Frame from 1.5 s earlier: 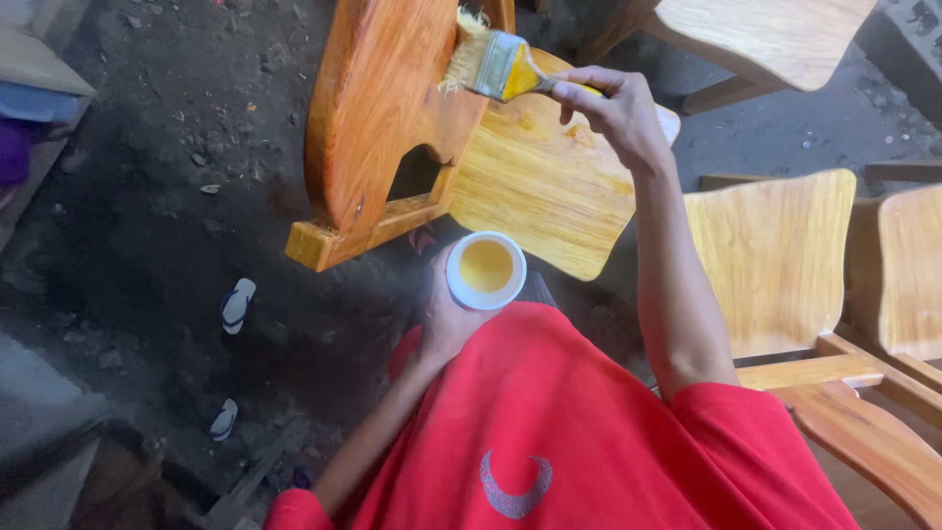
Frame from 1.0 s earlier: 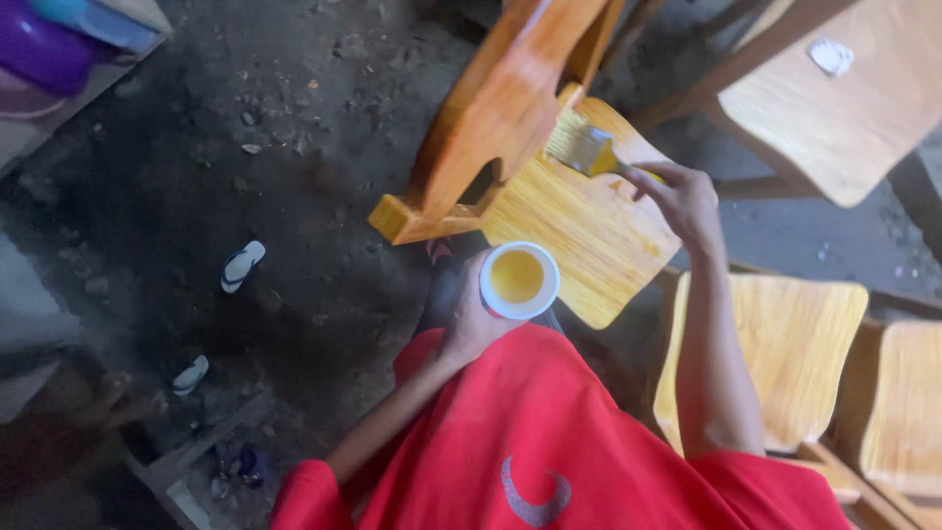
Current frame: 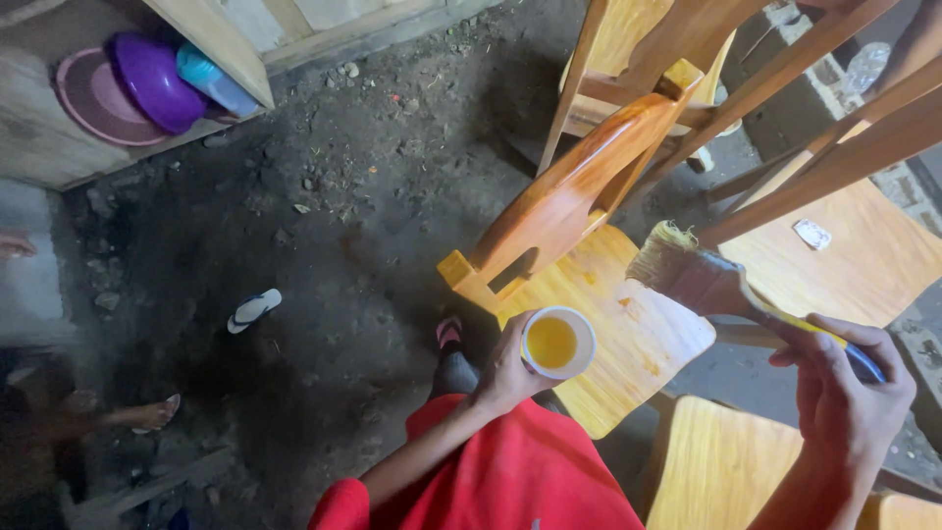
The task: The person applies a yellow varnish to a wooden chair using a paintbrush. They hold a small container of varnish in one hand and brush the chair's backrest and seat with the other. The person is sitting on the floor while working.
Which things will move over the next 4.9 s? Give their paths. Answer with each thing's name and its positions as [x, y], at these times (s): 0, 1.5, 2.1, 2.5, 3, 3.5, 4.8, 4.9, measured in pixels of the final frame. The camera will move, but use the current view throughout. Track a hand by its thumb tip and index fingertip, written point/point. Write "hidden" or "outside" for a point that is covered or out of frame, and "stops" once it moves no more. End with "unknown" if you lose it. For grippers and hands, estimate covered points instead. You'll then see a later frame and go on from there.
yellow-handled paintbrush: [736, 291] [617, 328] [627, 333] [674, 337] [683, 314] [601, 250] [596, 259] [603, 263]
white plastic cup of varnish: [558, 343] [585, 330] [580, 329] [573, 321] [560, 320] [529, 346] stops
left hand: [569, 374]/[539, 313] [590, 359]/[570, 301] [582, 356]/[566, 298] [580, 353]/[555, 292] [568, 351]/[542, 291] [541, 379]/[514, 314] stops
right hand: [803, 334]/[813, 322] [623, 333]/[625, 324] [648, 349]/[646, 343] [703, 350]/[710, 344] [741, 315]/[749, 326] [621, 282]/[620, 277] [604, 274]/[613, 264] [612, 277]/[621, 271]

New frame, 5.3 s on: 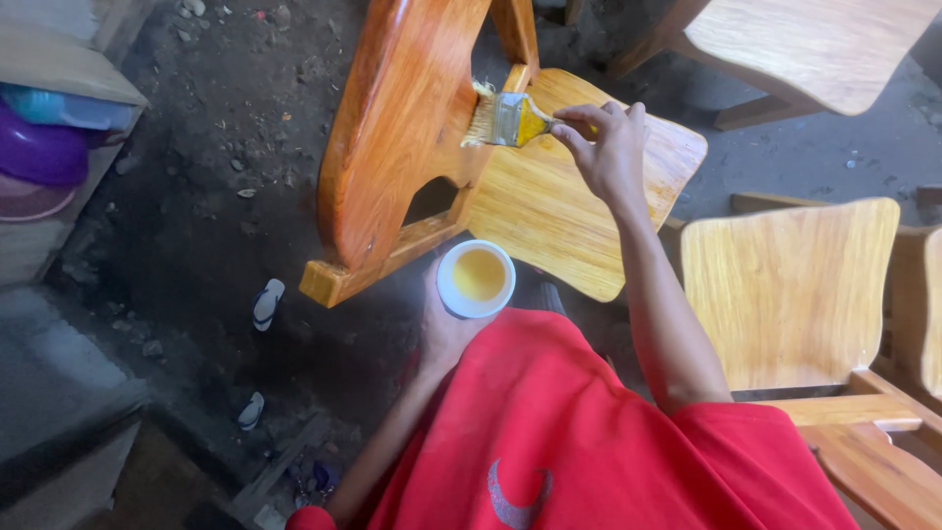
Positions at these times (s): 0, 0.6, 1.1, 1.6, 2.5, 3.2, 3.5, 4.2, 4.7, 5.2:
yellow-handled paintbrush: [530, 122] [557, 111] [554, 109] [547, 102] [524, 150] [498, 185] [501, 192] [503, 187] [491, 188] [506, 205]
white plastic cup of varnish: [475, 278] [477, 281] [478, 282] [477, 281] [475, 287] [472, 294] [467, 297] [465, 302] [459, 308] [458, 314]
left hand: [501, 310]/[446, 260] [501, 311]/[447, 259] [502, 311]/[447, 257] [501, 310]/[446, 256] [499, 318]/[445, 266] [495, 326]/[443, 273] [493, 326]/[440, 275] [490, 332]/[440, 278] [483, 335]/[429, 285] [482, 338]/[430, 288]
right hand: [551, 131]/[559, 114] [578, 123]/[588, 107] [579, 108]/[585, 100] [575, 114]/[576, 105] [545, 162]/[553, 146] [523, 195]/[531, 183] [521, 212]/[532, 189] [521, 203]/[531, 191] [506, 203]/[511, 192] [525, 226]/[532, 223]

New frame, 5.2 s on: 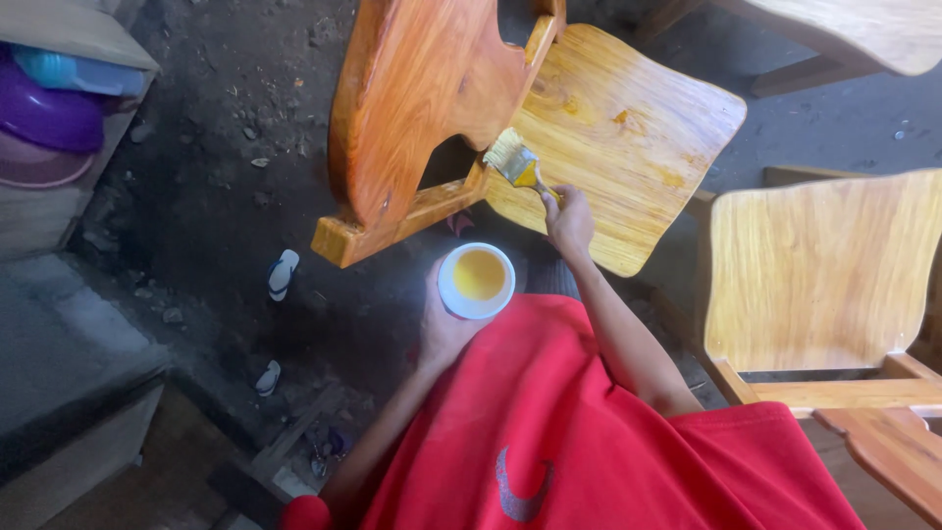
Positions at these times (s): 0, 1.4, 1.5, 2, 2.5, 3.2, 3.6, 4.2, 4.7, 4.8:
yellow-handled paintbrush: [525, 171] [525, 163] [550, 154] [533, 133] [571, 114] [556, 106] [560, 66] [589, 68] [570, 59] [566, 70]
white plastic cup of varnish: [475, 281] [478, 281] [477, 282] [482, 276] [483, 277] [485, 272] [489, 267] stops
left hand: [500, 307]/[446, 254] [503, 309]/[448, 250] [502, 308]/[447, 251] [507, 304]/[452, 250] [507, 305]/[455, 248] [507, 303]/[457, 246] [512, 299]/[460, 241] stops
right hand: [546, 193]/[553, 190] [544, 182]/[554, 172] [570, 177]/[578, 169] [563, 151]/[560, 135] [588, 130]/[591, 123] [580, 119]/[580, 110] [589, 61]/[587, 57] [618, 80]/[612, 73] [594, 79]/[589, 65] [585, 79]/[588, 76]

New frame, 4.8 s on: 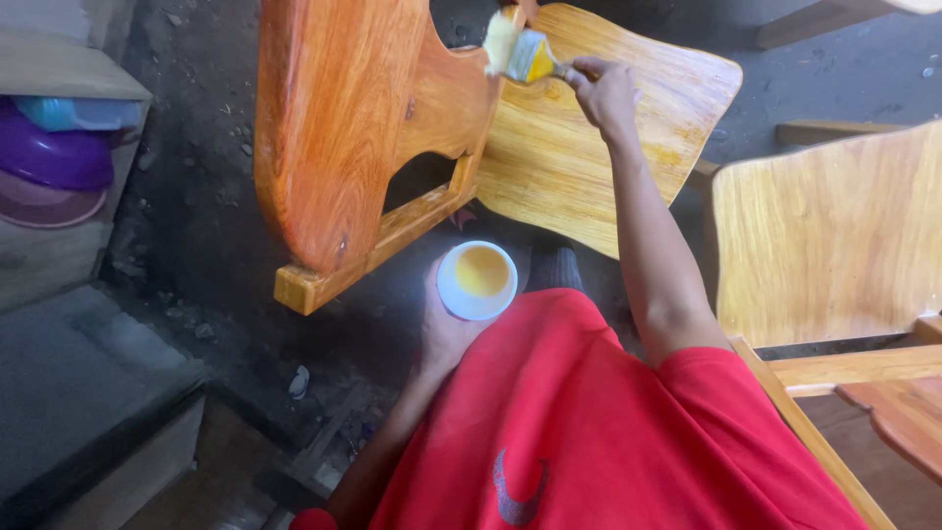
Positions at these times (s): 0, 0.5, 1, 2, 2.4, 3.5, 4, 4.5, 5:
yellow-handled paintbrush: [540, 62] [545, 61] [539, 77] [520, 120] [515, 125] [516, 105] [501, 98] [512, 62] [505, 74]
right hand: [561, 69]/[564, 64] [576, 59]/[570, 53] [570, 80]/[558, 80] [547, 139]/[549, 129] [539, 140]/[540, 131] [549, 115]/[546, 102] [529, 115]/[525, 100] [549, 82]/[545, 65] [532, 95]/[531, 73]

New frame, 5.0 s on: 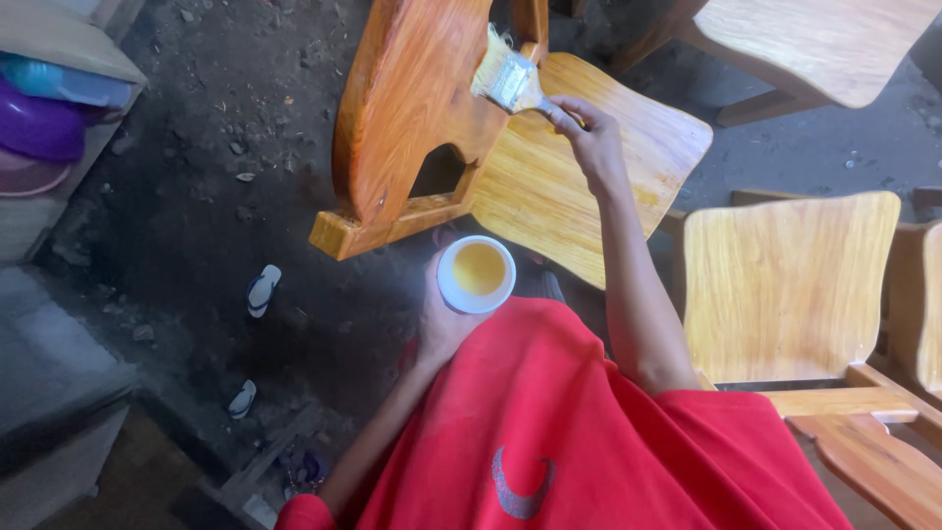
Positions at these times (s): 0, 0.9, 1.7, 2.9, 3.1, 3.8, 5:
yellow-handled paintbrush: [527, 90] [511, 144] [509, 175] [511, 163] [543, 153] [533, 130] [526, 121]
white plastic cup of varnish: [475, 274] [478, 278] [466, 294] [475, 291] stops
left hand: [500, 304]/[447, 250] [504, 304]/[450, 252] [491, 321]/[437, 268] [497, 321]/[446, 263] stops
right hand: [548, 112]/[550, 93] [536, 167]/[538, 145] [526, 194]/[529, 181] [530, 176]/[533, 163] [562, 173]/[565, 165] [561, 151]/[558, 136] [549, 134]/[548, 125]

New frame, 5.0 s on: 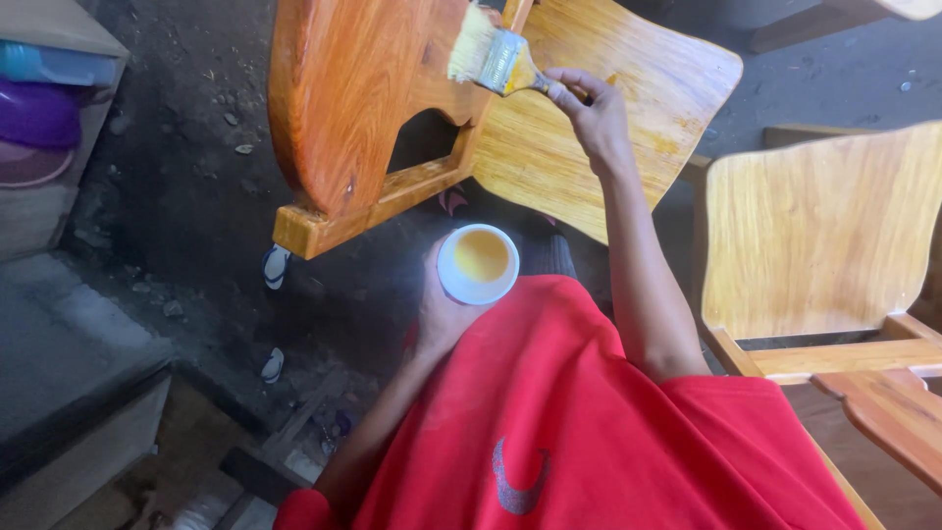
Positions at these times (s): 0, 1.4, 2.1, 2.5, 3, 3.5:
yellow-handled paintbrush: [520, 71] [577, 36] [544, 11] [541, 22] [543, 2] hidden
right hand: [547, 85]/[546, 74] [611, 41]/[603, 35] [587, 5]/[581, 2] [566, 5]/[567, 10] [558, 18]/[558, 29] [572, 31]/[558, 14]

